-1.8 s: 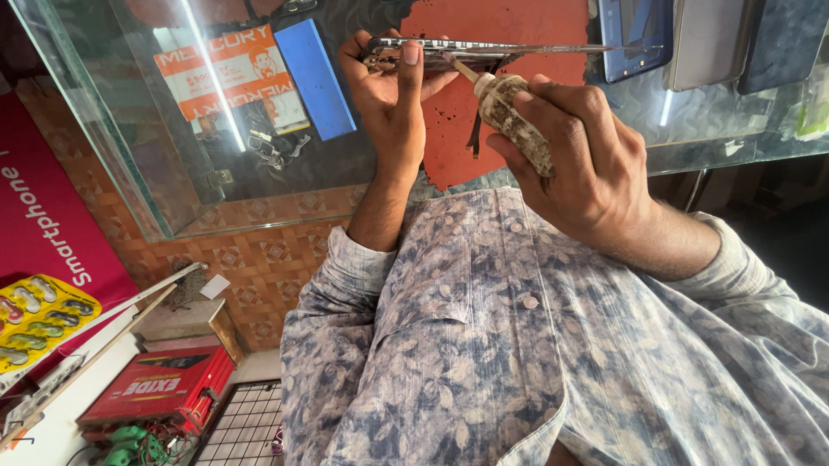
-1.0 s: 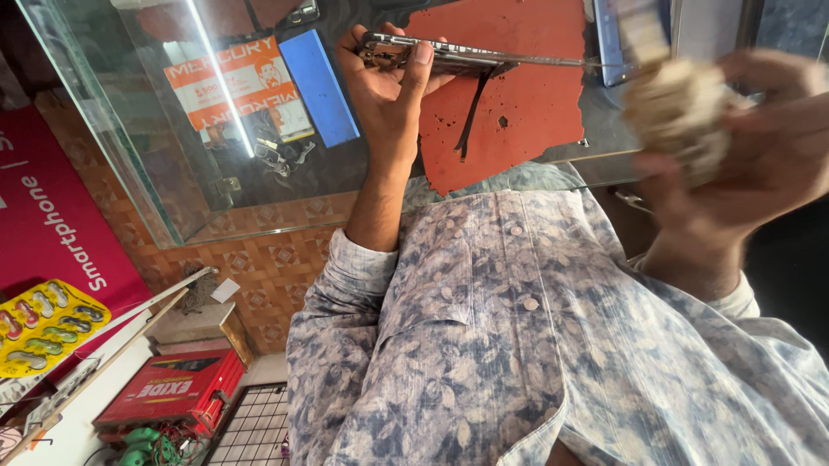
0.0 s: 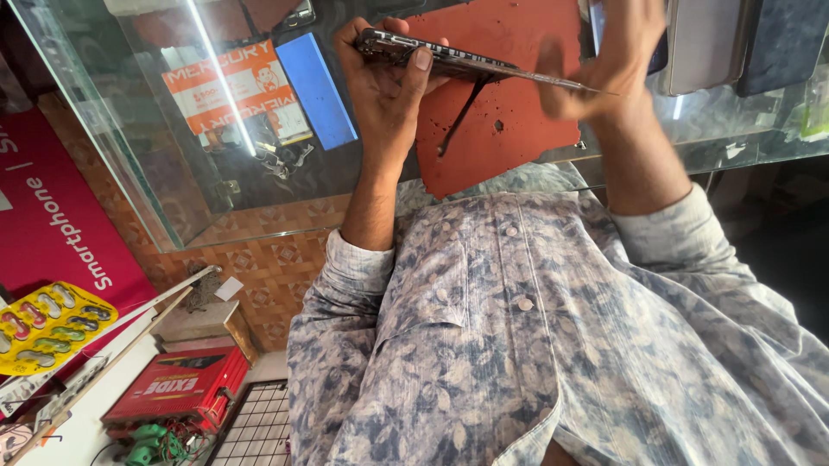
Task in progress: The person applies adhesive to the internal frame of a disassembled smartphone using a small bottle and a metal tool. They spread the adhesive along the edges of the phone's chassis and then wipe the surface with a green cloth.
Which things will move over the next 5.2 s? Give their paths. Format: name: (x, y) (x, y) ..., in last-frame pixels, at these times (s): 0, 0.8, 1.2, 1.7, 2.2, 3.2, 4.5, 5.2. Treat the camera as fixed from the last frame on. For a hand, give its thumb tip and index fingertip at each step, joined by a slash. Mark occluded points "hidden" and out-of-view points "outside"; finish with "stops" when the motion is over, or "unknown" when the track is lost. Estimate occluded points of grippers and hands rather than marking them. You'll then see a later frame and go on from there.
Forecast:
disassembled smartphone chassis: (437, 54) (433, 62) (432, 65) (424, 61) (429, 68) (428, 75) stops
thin metal pry tool: (534, 78) (570, 58) (568, 54) (537, 130) (552, 78) (541, 104) (536, 94) (537, 105)
left hand: (425, 62)/(381, 28) (440, 72)/(394, 34) (437, 78)/(393, 34) (433, 74)/(390, 31) (432, 81)/(391, 38) (429, 83)/(391, 46) (423, 74)/(387, 39) (423, 73)/(388, 36)

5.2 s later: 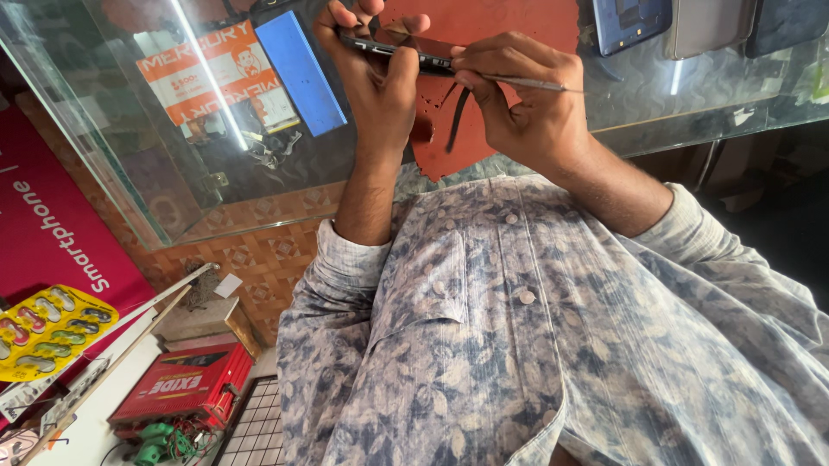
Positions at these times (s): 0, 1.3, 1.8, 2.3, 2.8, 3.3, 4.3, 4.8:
thin metal pry tool: (525, 82) (517, 148) (529, 75) (542, 119) (561, 109) (556, 100) (543, 75) (547, 109)
left hand: (403, 52)/(361, 13) (404, 49)/(357, 11) (403, 49)/(360, 13) (405, 40)/(361, 9) (404, 39)/(360, 14) (404, 34)/(360, 9) (410, 42)/(365, 9) (409, 47)/(366, 13)
right hand: (461, 71)/(464, 69) (465, 94)/(468, 92) (472, 67)/(474, 66) (482, 73)/(478, 71) (502, 76)/(499, 73) (496, 71)/(495, 66) (480, 61)/(482, 61) (484, 72)/(483, 71)

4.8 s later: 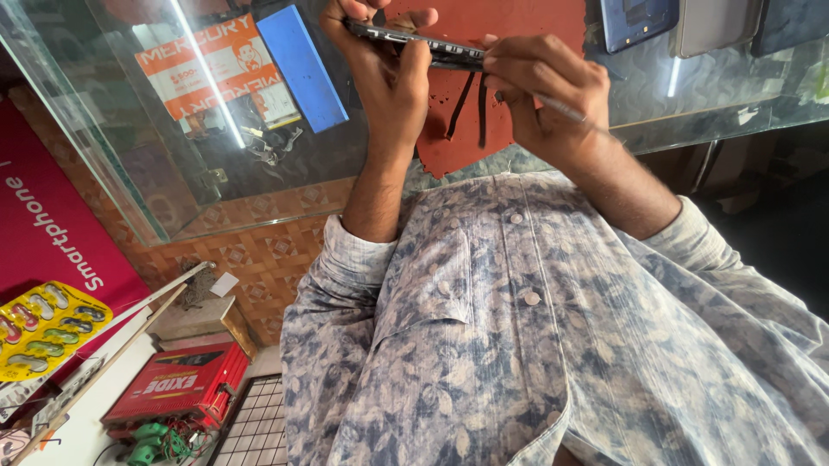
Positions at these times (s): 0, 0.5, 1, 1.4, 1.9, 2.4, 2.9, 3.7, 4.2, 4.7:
disassembled smartphone chassis: (422, 44) (423, 44) (424, 44) (424, 43) (425, 45) (425, 44) (426, 43) (429, 49) (449, 25) (465, 12)
thin metal pry tool: (557, 105) (553, 87) (557, 88) (560, 67) (556, 84) (557, 66) (559, 58) (625, 96) (512, 76) (515, 72)
black phone battery: (453, 65) (452, 68) (454, 67) (454, 68) (453, 70) (452, 73) (451, 76) (448, 73) (462, 58) (444, 29)
left hand: (416, 41)/(372, 5) (421, 48)/(376, 2) (417, 47)/(374, 9) (417, 53)/(370, 8) (418, 53)/(372, 10) (415, 57)/(371, 11) (413, 58)/(373, 13) (418, 39)/(365, 0) (448, 24)/outside (475, 37)/outside
right hand: (493, 67)/(493, 66) (495, 64)/(493, 62) (499, 65)/(499, 64) (505, 53)/(505, 56) (496, 65)/(498, 64) (501, 56)/(502, 61) (497, 54)/(505, 57) (537, 55)/(540, 50) (492, 61)/(488, 32) (492, 53)/(498, 19)

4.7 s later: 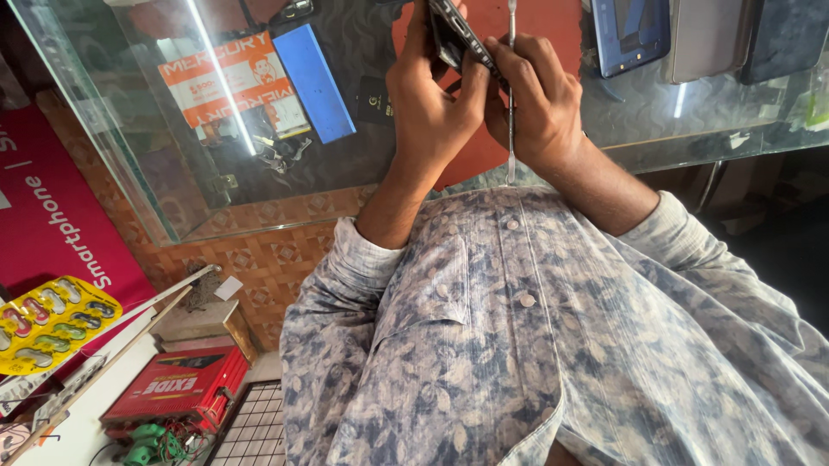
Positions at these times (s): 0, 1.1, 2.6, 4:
disassembled smartphone chassis: (466, 32) (481, 28) (518, 28) (475, 68)
thin metal pry tool: (512, 88) (510, 96) (588, 64) (562, 83)
black phone battery: (447, 47) (448, 40) (411, 51) (314, 79)
left hand: (476, 55)/outside (466, 52)/(454, 10) (403, 45)/(398, 64) (432, 67)/(422, 18)
right hand: (491, 70)/(497, 40) (476, 65)/(476, 27) (542, 26)/(519, 18) (521, 68)/(505, 27)

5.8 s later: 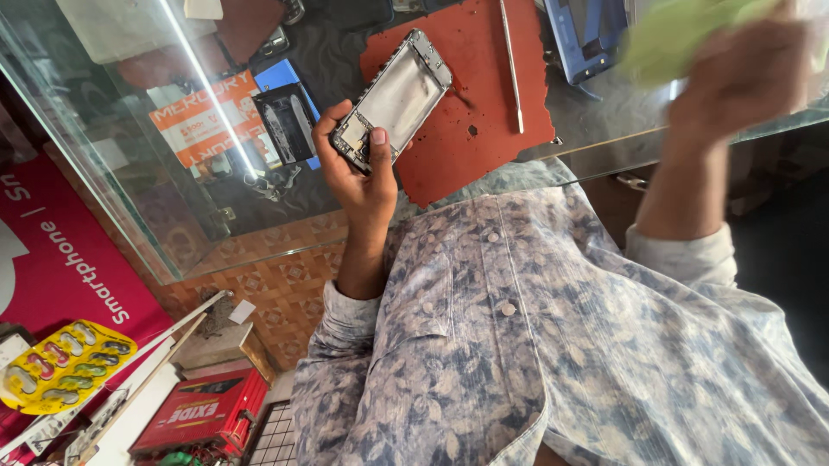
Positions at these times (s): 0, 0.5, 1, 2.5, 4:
disassembled smartphone chassis: (391, 101) (401, 105) (402, 109) (417, 109) (407, 135)
green cloth: hidden (442, 119) (420, 150) (432, 149) (498, 165)
left hand: (380, 133)/(348, 106) (392, 140)/(364, 119) (392, 145)/(364, 126) (411, 148)/(392, 136) (324, 164)/(305, 80)

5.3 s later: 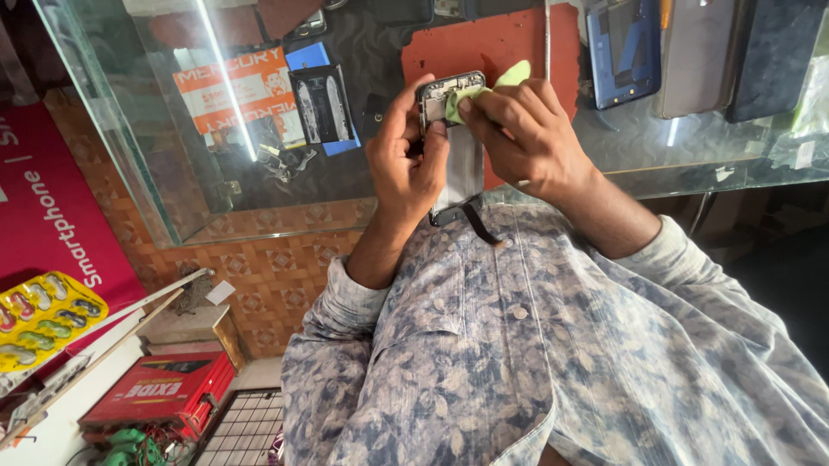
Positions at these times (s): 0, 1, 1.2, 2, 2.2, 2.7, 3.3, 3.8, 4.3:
disassembled smartphone chassis: (455, 146) (427, 127) (440, 122) (442, 119) (444, 107) (449, 114) (471, 114) (463, 115) (471, 116)
green cloth: (484, 93) (708, 31) (717, 41) stops
left hand: (438, 125)/(425, 78) (400, 107)/(388, 74) (418, 102)/(403, 67) (421, 101)/(407, 63) (419, 97)/(405, 58) (417, 97)/(404, 52) (441, 104)/(426, 53) (435, 100)/(416, 47) (441, 108)/(424, 55)
right hand: (478, 121)/(463, 106) (697, 65)/(692, 44) (588, 82)/(589, 71) (609, 36)/(622, 30) (575, 68)/(589, 51) (540, 84)/(559, 87) (486, 138)/(509, 137) (534, 125)/(500, 124) (532, 121)/(493, 114)

